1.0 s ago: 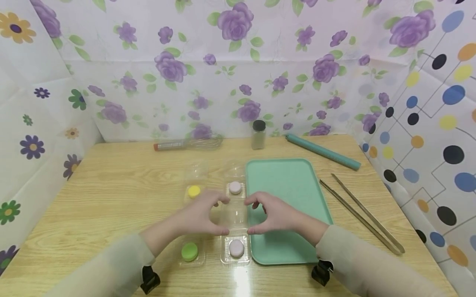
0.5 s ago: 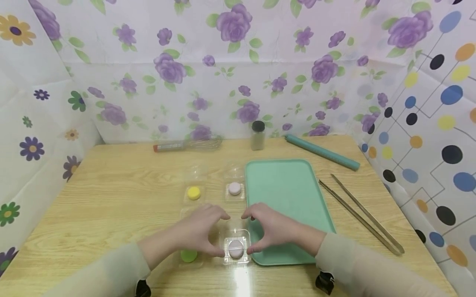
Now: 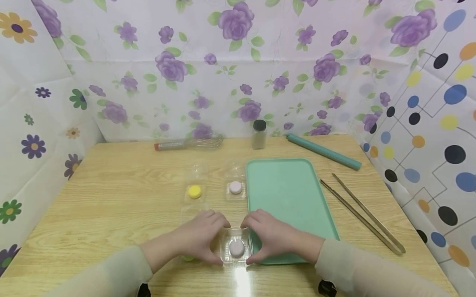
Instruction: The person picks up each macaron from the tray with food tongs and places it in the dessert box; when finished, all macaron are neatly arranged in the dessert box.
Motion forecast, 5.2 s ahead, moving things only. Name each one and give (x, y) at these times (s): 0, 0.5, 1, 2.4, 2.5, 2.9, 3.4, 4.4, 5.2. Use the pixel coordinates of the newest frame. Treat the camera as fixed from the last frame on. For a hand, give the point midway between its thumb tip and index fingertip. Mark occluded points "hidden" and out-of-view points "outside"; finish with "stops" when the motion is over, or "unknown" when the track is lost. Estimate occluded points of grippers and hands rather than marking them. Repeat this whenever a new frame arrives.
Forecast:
clear plastic dessert box lid: (193, 216) (193, 216) (193, 216) (193, 216) (195, 219) (194, 212) (193, 206) stops
left hand: (224, 243) (226, 240) (226, 240) (184, 215) (184, 214) (184, 207) (184, 205) (189, 200) (185, 201)
right hand: (241, 243) (242, 240) (242, 238) (206, 211) (206, 211) (205, 206) (203, 201) (204, 194) (203, 199)

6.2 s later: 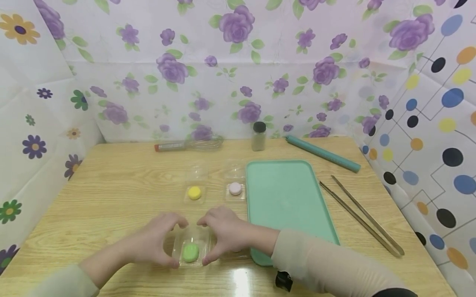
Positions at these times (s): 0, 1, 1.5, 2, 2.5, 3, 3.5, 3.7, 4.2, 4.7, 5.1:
left hand: (183, 242) (183, 248) (185, 243) (183, 237) (183, 239) (186, 220) (214, 181) (218, 173) (223, 165) (227, 168) (226, 160)
right hand: (199, 240) (197, 246) (198, 242) (197, 236) (203, 229) (225, 200) (241, 176) (244, 172) (245, 166) (241, 165) (243, 160)

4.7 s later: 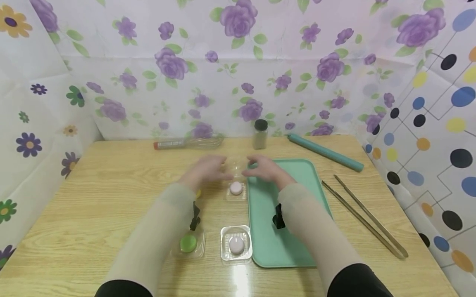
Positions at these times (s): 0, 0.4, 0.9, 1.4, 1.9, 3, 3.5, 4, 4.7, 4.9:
clear plastic dessert box lid: (237, 170) (238, 163) (238, 169) (237, 172) (238, 171) (236, 177) (236, 184) (237, 187) stops
left hand: (228, 167) (227, 159) (228, 165) (229, 167) (230, 164) (230, 172) (230, 182) (228, 185) (229, 186) (227, 183)
right hand: (242, 164) (244, 159) (244, 165) (243, 168) (244, 161) (241, 175) (239, 183) (239, 186) (240, 186) (238, 182)

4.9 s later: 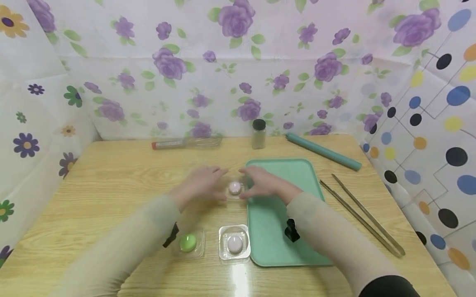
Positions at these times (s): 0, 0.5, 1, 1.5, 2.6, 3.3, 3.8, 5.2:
clear plastic dessert box lid: hidden (194, 173) (194, 173) (195, 172) (202, 164) (201, 165) (200, 167) (201, 170)
left hand: (225, 182) (186, 170) (180, 171) (185, 171) (191, 169) (191, 170) (193, 166) (195, 167)
right hand: (237, 182) (214, 172) (204, 170) (201, 172) (209, 162) stops

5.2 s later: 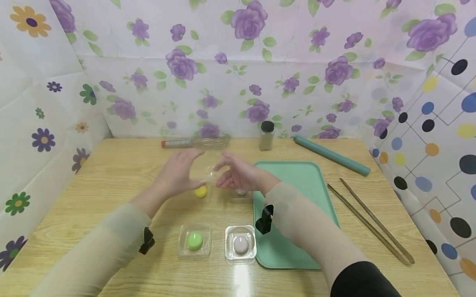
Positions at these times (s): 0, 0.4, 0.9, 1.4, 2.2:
clear plastic dessert box lid: (210, 170) (208, 171) (208, 168) (202, 176) (200, 187)
left hand: (204, 166) (204, 167) (200, 165) (198, 173) (194, 184)
right hand: (216, 162) (216, 159) (212, 164) (208, 175) (203, 186)

